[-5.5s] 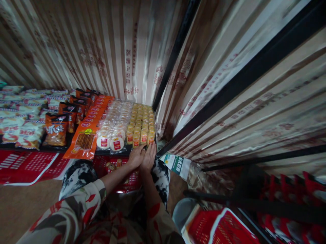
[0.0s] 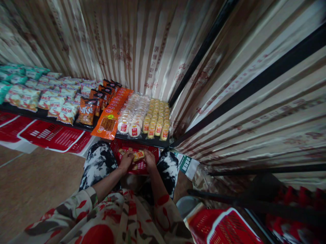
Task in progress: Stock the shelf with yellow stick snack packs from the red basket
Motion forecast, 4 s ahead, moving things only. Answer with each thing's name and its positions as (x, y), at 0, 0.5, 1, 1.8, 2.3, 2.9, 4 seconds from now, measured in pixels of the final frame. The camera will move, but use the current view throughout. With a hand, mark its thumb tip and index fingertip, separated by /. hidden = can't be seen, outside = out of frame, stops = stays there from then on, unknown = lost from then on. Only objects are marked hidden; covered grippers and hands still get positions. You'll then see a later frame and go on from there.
yellow stick snack pack: (139, 156) (138, 156) (139, 156) (158, 138) (159, 135) stops
left hand: (133, 156)/(135, 154) (132, 155)/(134, 152) (136, 152)/(138, 144) (151, 150)/(156, 142) (153, 148)/(157, 139) (152, 146)/(156, 138) (153, 146)/(159, 139)
right hand: (144, 151)/(143, 151) (142, 149)/(140, 151) (140, 157)/(139, 155) (159, 142)/(159, 140) (160, 140)/(161, 138) (160, 141)/(161, 136) (160, 144)/(159, 139)

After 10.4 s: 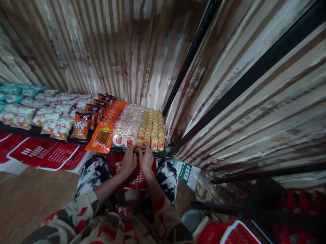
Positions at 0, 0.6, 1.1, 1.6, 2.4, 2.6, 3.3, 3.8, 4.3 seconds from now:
yellow stick snack pack: (139, 145) (140, 142) (140, 142) (140, 142) (141, 137) stops
left hand: (134, 155)/(136, 146) (136, 153)/(139, 145) (136, 153)/(140, 146) (136, 151)/(141, 145) (142, 146)/(142, 142) (142, 145)/(142, 142) (141, 142)/(143, 143) (142, 141)/(142, 141) (141, 144)/(143, 144)
right hand: (141, 150)/(143, 144) (142, 147)/(142, 145) (147, 150)/(144, 148) (149, 150)/(147, 143) (148, 141)/(156, 135) stops

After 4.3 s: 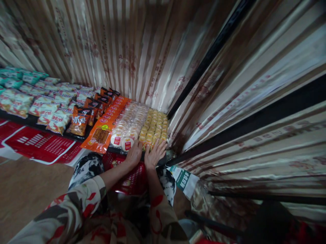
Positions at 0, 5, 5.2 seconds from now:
round white rice cracker pack: (128, 144) (122, 147) (127, 144)
left hand: (140, 148)/(142, 148) (123, 157)/(126, 151) (124, 155)/(126, 147)

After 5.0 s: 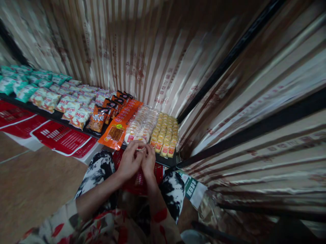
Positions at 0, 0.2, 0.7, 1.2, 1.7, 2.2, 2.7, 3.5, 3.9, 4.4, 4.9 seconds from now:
left hand: (141, 153)/(143, 147) (138, 153)/(139, 146) (140, 151)/(143, 147) (143, 141)/(139, 131) (142, 141)/(140, 131) (144, 141)/(140, 132) (143, 141)/(141, 132) (145, 140)/(144, 131) stops

